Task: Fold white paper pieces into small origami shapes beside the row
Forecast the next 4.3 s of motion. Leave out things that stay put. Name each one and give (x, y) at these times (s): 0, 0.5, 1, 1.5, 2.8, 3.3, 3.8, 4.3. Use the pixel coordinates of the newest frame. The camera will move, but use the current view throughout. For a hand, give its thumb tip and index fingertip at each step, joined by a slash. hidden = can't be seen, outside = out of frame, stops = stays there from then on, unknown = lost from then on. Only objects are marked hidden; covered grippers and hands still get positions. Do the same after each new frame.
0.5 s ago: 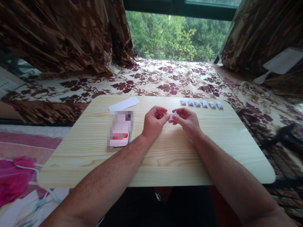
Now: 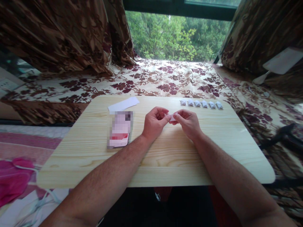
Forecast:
left hand: (172, 117)/(168, 113) (172, 116)/(168, 113) (172, 116)/(167, 114) (173, 117)/(168, 112) (175, 119)/(170, 120) stops

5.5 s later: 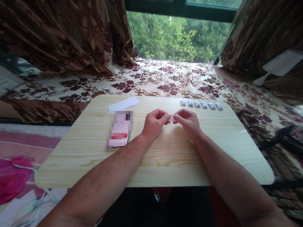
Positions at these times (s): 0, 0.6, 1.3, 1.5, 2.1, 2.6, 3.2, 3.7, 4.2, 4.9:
small folded white paper: (171, 117) (169, 112) (171, 115) (170, 116) (171, 121) (172, 122) stops
left hand: (172, 116)/(169, 118) (166, 111)/(163, 114) (171, 116)/(168, 115) (174, 119)/(168, 111) (175, 119)/(170, 114) (172, 120)/(171, 116) (171, 120)/(170, 116) stops
right hand: (173, 117)/(176, 118) (172, 117)/(173, 117) (172, 117)/(174, 114) (173, 117)/(174, 111) (172, 117)/(171, 114) (173, 119)/(174, 117) (174, 119)/(174, 116) (175, 119)/(174, 116) (174, 119)/(173, 117) (174, 119)/(173, 119)

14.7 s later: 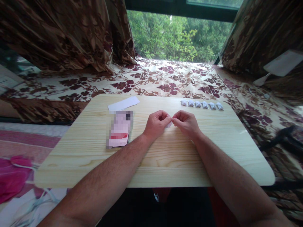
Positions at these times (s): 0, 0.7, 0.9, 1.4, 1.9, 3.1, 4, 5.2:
small folded white paper: (169, 124) (171, 124) (170, 124) (170, 124) (170, 124) (170, 123) (171, 116) (170, 111)
left hand: (172, 118)/(170, 120) (173, 118)/(171, 121) (172, 118)/(171, 120) (172, 119)/(171, 121) (172, 118)/(170, 121) (173, 117)/(171, 119) (171, 118)/(171, 113) (169, 117)/(166, 106)
right hand: (172, 119)/(174, 121) (173, 120)/(174, 122) (173, 120)/(174, 122) (172, 120)/(174, 123) (172, 119)/(174, 123) (173, 119)/(175, 121) (175, 116)/(175, 108) (173, 117)/(175, 109)

